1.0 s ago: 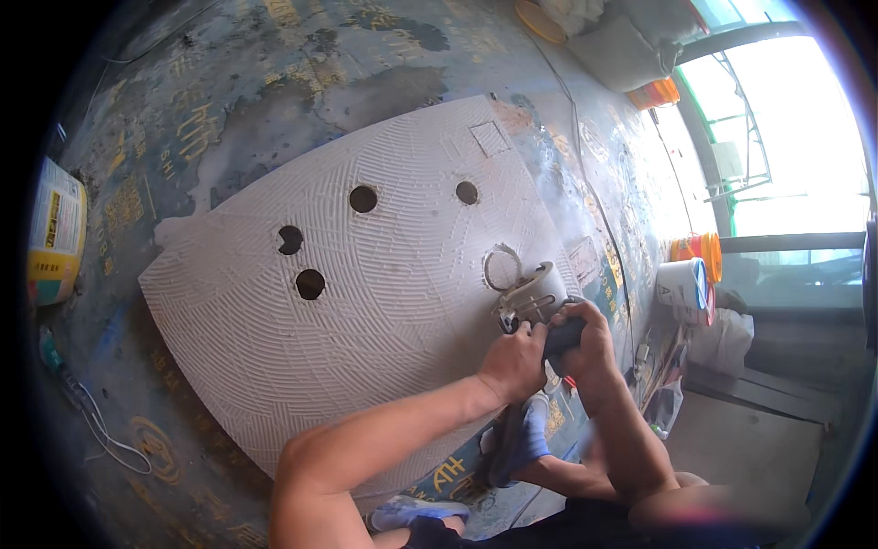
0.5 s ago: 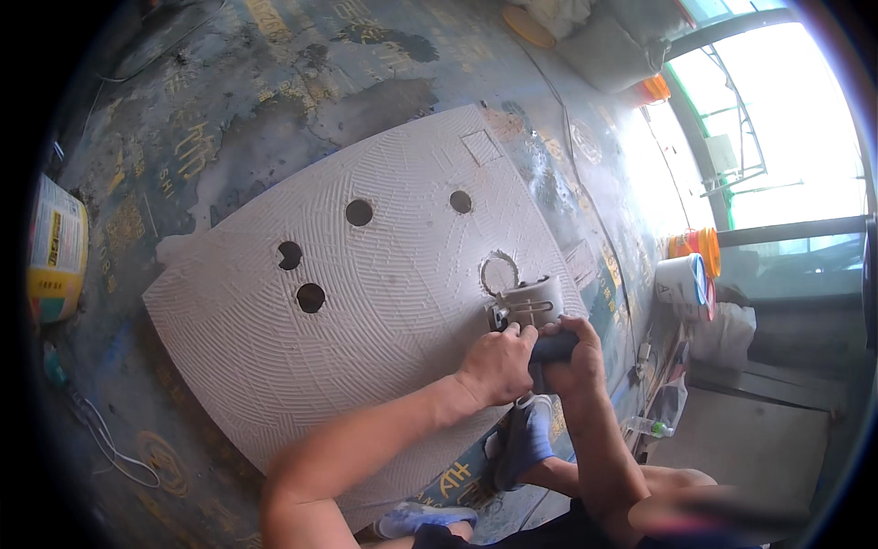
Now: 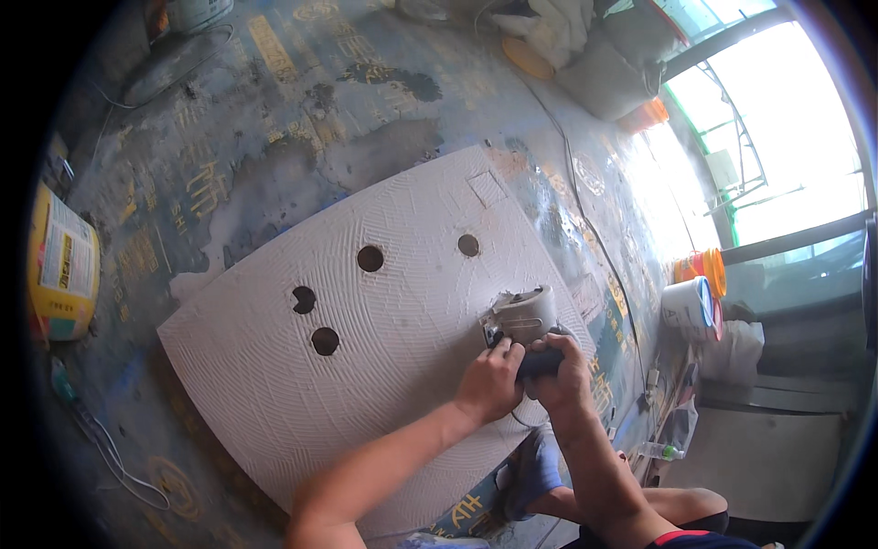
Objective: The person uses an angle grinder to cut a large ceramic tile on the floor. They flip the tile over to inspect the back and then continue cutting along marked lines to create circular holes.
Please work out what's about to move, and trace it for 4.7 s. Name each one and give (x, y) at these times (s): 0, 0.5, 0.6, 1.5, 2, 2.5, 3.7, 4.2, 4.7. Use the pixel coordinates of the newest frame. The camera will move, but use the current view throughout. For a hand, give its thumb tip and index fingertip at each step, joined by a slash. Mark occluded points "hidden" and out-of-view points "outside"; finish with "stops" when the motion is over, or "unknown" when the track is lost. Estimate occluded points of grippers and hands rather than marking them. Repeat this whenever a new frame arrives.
grey handheld electric tile cutter: (524, 324) (525, 322) (524, 323) (539, 318) (532, 313) (531, 297) (549, 266) (570, 300) (537, 321)
left hand: (516, 380)/(518, 349) (515, 377)/(517, 355) (517, 379)/(518, 357) (550, 377)/(538, 351) (581, 366)/(548, 338) (600, 341)/(561, 319) (632, 288)/(587, 275) (593, 360)/(581, 335) (573, 377)/(556, 354)
right hand: (551, 338)/(551, 338) (549, 334)/(547, 333) (549, 335)/(547, 334) (555, 348)/(554, 343) (565, 337)/(559, 324) (570, 328)/(557, 311) (604, 283)/(587, 276) (606, 311)/(600, 307) (579, 332)/(573, 326)

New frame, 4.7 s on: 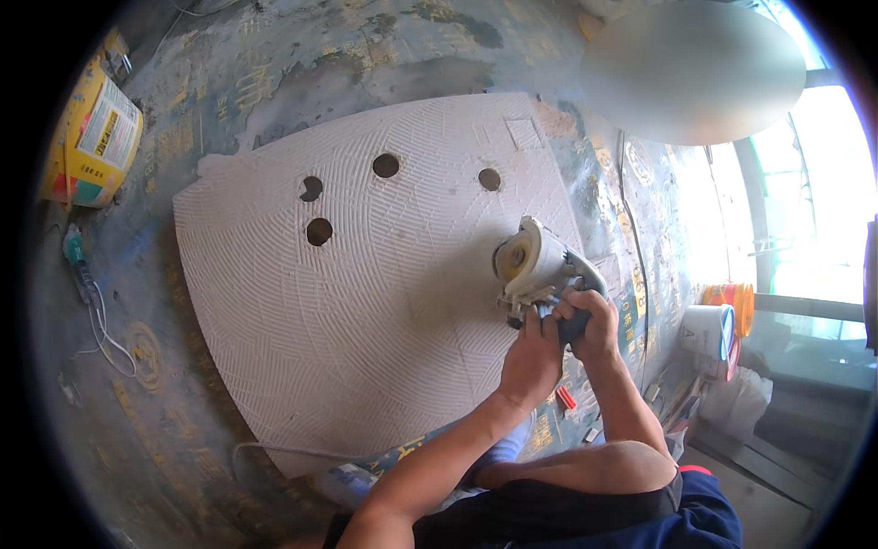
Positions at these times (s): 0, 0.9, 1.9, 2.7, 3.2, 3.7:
grey handheld electric tile cutter: (542, 272) (556, 201) (569, 226) (555, 300) (596, 339) (630, 366)
left hand: (564, 347)/(553, 315) (479, 350)/(472, 350) (480, 350)/(470, 350) (486, 358)/(471, 347) (469, 324)/(461, 320) (402, 296)/(390, 297)
right hand: (582, 295)/(578, 288) (588, 234)/(577, 216) (589, 249)/(578, 238) (578, 305)/(576, 301) (646, 345)/(643, 345) (670, 355)/(657, 356)

